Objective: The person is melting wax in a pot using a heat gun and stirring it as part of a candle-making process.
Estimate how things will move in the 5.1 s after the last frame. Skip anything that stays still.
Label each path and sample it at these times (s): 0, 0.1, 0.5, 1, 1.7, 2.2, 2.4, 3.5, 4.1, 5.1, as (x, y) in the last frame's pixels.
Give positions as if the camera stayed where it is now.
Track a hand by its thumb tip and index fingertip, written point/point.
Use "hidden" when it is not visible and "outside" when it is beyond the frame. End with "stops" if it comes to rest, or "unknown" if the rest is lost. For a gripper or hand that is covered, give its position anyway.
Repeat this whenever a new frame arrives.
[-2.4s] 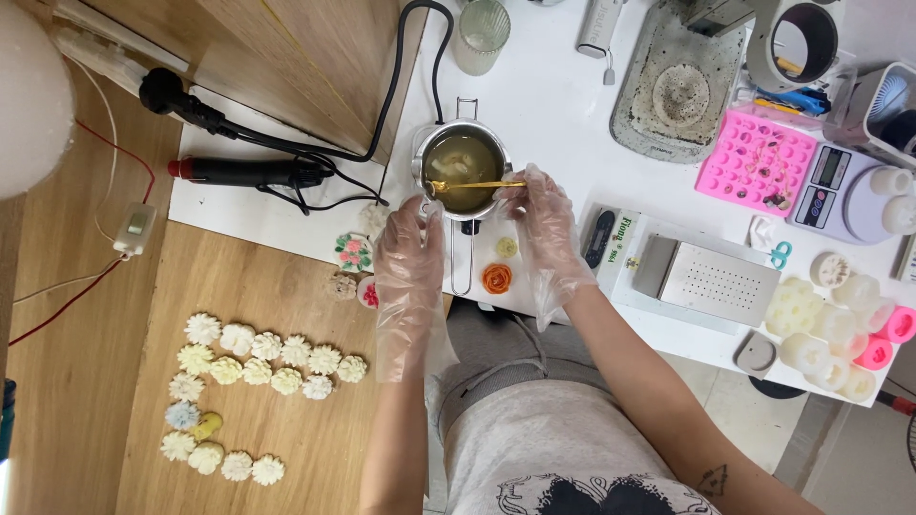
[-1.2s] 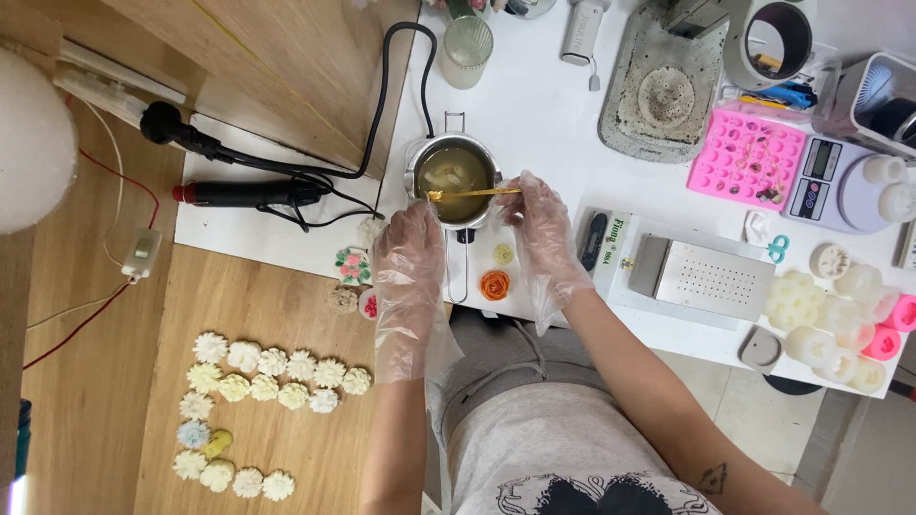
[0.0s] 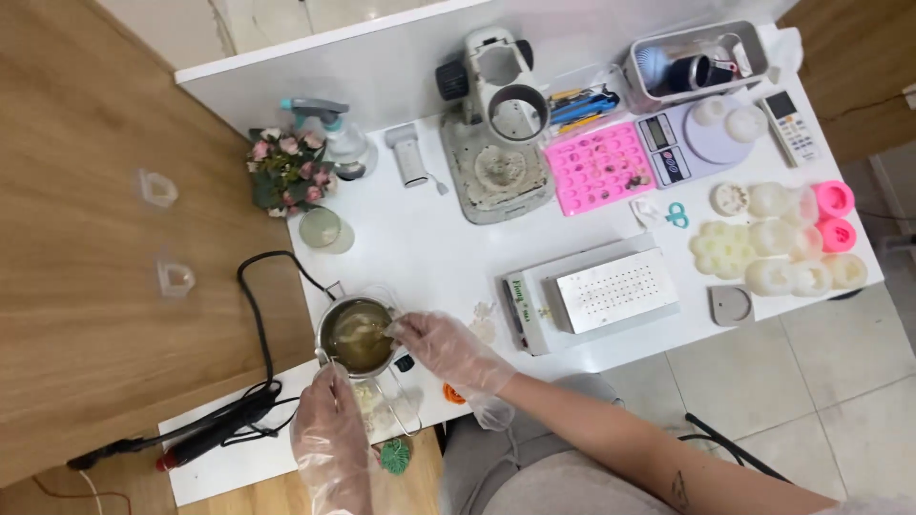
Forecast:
left hand: (345, 370)/(341, 373) (346, 369)/(338, 367) (343, 374)/(334, 372) (336, 373)/(330, 368) (458, 267)/(454, 260) (551, 215)/(544, 215) (531, 224)/(529, 207) (570, 156)/(553, 164) (549, 227)/(549, 235) (510, 242)/(499, 222)
right hand: (399, 327)/(394, 330) (401, 324)/(399, 330) (405, 330)/(402, 327) (446, 335)/(439, 327) (597, 342)/(577, 322) (723, 256)/(706, 238) (723, 245)/(708, 230) (725, 254)/(706, 249) (658, 188)/(644, 187) (673, 241)/(657, 239)

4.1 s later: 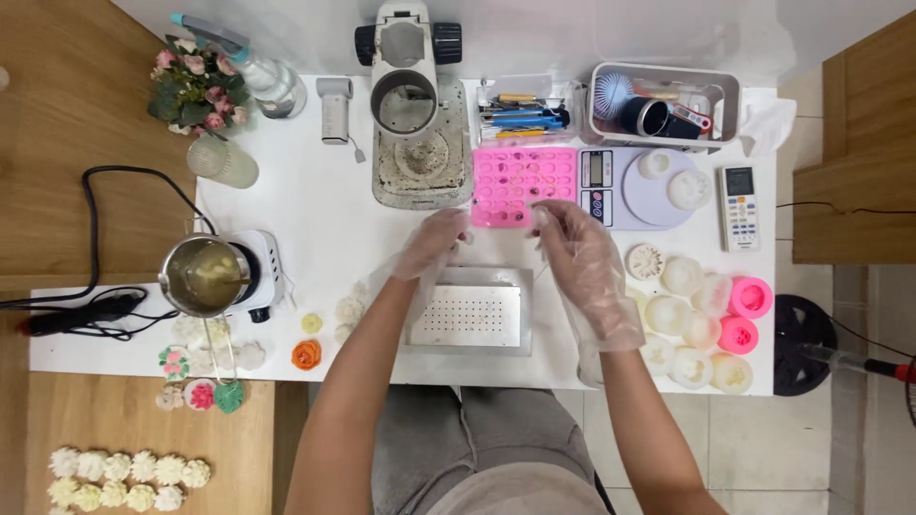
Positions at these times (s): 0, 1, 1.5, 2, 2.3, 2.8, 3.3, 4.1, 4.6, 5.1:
long gold stirring spoon: (232, 280) (232, 280) (232, 280) (198, 282) (223, 278) (188, 277) (212, 282) (221, 287) (235, 272) (231, 278)
left hand: (467, 218)/(469, 225) (372, 224)/(370, 198) (203, 358)/(201, 345) (231, 362)/(259, 339) (227, 359)/(260, 338) (236, 357)/(267, 338) (242, 353)/(271, 337) (242, 352)/(269, 337) (197, 339)/(184, 327) (180, 312)/(177, 299)
right hand: (540, 216)/(535, 209) (540, 279)/(533, 270) (260, 310)/(279, 277) (207, 259)/(217, 233) (226, 256)/(251, 243) (195, 266)/(204, 265) (217, 266)/(231, 273) (235, 258)/(250, 273) (265, 252)/(268, 262) (265, 261)/(268, 268)

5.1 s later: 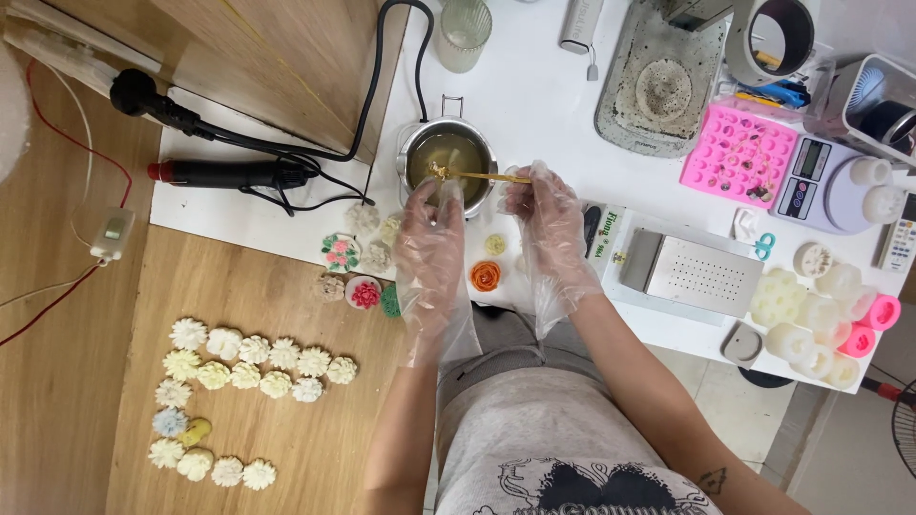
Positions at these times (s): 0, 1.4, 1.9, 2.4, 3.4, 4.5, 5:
long gold stirring spoon: (481, 176) (482, 177) (473, 177) (475, 176) (496, 170) (513, 163) (592, 185)
left hand: (456, 199)/(437, 183) (450, 209)/(416, 189) (454, 201)/(426, 186) (445, 188)/(432, 182) (400, 198)/(396, 190) (419, 204)/(412, 194) (484, 170)/(472, 170)
right hand: (539, 168)/(519, 176) (536, 170)/(518, 177) (529, 174)/(509, 180) (530, 174)/(510, 179) (543, 170)/(521, 173) (566, 167)/(539, 172) (661, 192)/(625, 194)

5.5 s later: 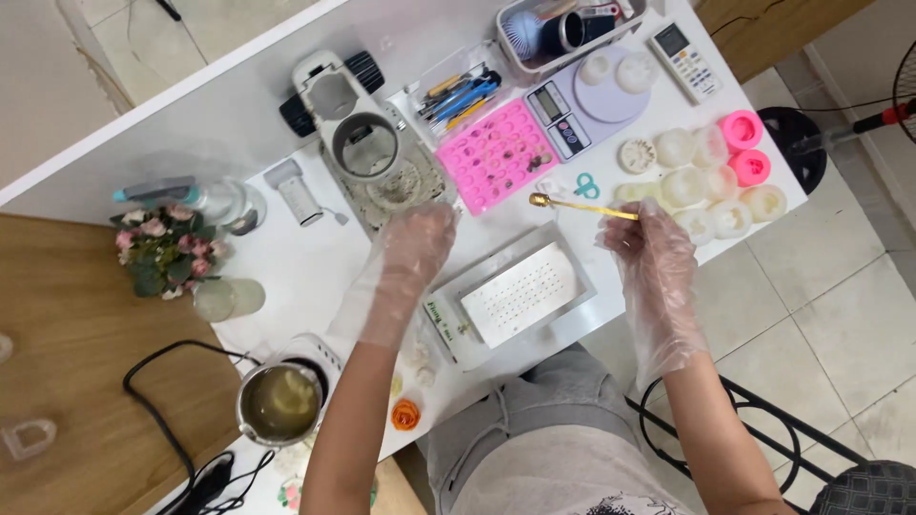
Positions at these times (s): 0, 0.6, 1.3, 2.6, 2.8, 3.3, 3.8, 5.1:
long gold stirring spoon: (584, 207) (651, 186) (437, 245) (269, 410) (265, 414) (276, 394) (277, 416) (271, 416)
left hand: (449, 219)/(444, 223) (488, 184)/(478, 185) (357, 357)/(336, 347) (267, 483)/(249, 481) (271, 482)/(253, 478) (264, 491)/(247, 483) (280, 477)/(260, 470) (277, 469)/(258, 462)
right hand: (651, 203)/(626, 211) (719, 179)/(693, 189) (482, 214)/(472, 226) (266, 397)/(289, 389) (268, 412)/(287, 394) (287, 374)/(295, 371) (283, 411)/(294, 399) (281, 403)/(282, 392)

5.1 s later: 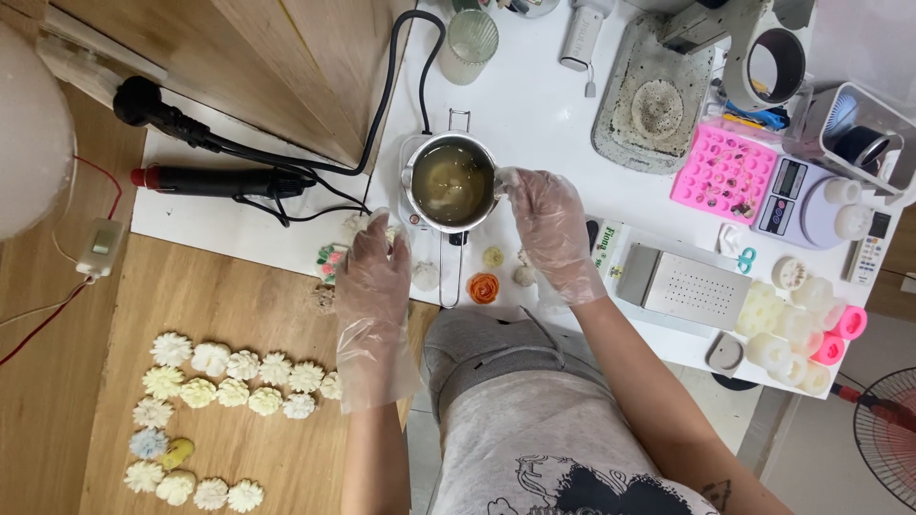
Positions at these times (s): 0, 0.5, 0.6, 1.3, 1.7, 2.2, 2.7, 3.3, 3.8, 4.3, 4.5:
long gold stirring spoon: (475, 186) (476, 172) (478, 170) (474, 165) (463, 184) (466, 195) (473, 193) (462, 205) (460, 211) (452, 218) (452, 219)
left hand: (400, 236)/(383, 215) (398, 234)/(381, 213) (397, 234)/(380, 213) (402, 232)/(386, 214) (402, 232)/(388, 214) (417, 220)/(403, 201) (421, 215)/(404, 197) (405, 227)/(395, 204) (402, 222)/(394, 201) (418, 224)/(411, 197) (424, 222)/(422, 190)
right hand: (508, 182)/(502, 175) (516, 164)/(497, 173) (518, 165)/(500, 172) (512, 163)/(495, 166) (512, 178)/(493, 180) (518, 189)/(501, 195) (522, 198)/(504, 195) (498, 210)/(481, 211) (496, 220)/(482, 218) (484, 237)/(477, 227) (482, 243)/(475, 229)

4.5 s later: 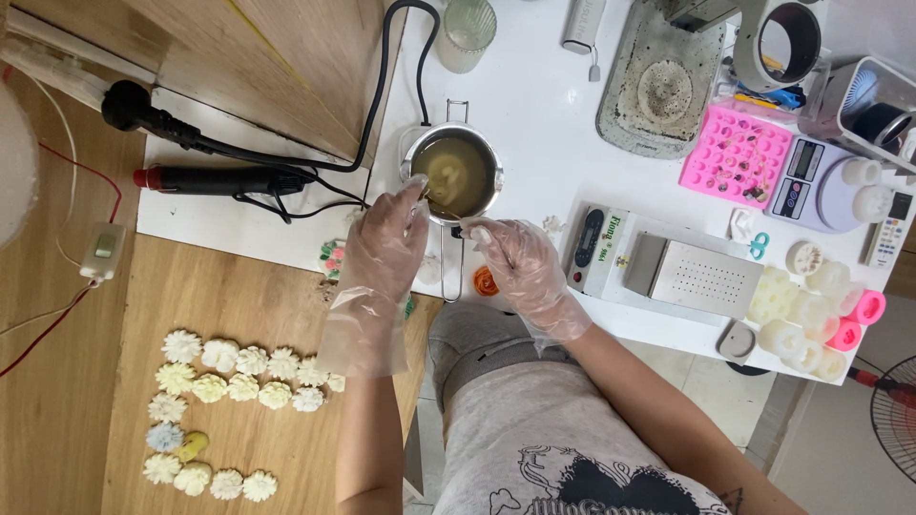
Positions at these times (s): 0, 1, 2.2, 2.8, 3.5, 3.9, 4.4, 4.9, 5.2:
long gold stirring spoon: (447, 213) (441, 218) (474, 199) (465, 201) (465, 201) (465, 201) (465, 201) (465, 201) (460, 178)
left hand: (420, 215)/(417, 182) (415, 199)/(418, 190) (461, 159)/(457, 146) (653, 168)/(649, 165) (659, 157)/(651, 157) (688, 161)/(683, 146) (663, 233)/(646, 203) (427, 268)/(387, 238) (438, 264)/(434, 244)
right hand: (480, 237)/(472, 222) (480, 239)/(470, 225) (502, 203)/(489, 198) (674, 333)/(660, 289) (798, 281)/(766, 252) (791, 278)/(771, 247) (754, 229)/(744, 207) (520, 194)/(540, 163) (475, 183)/(487, 179)

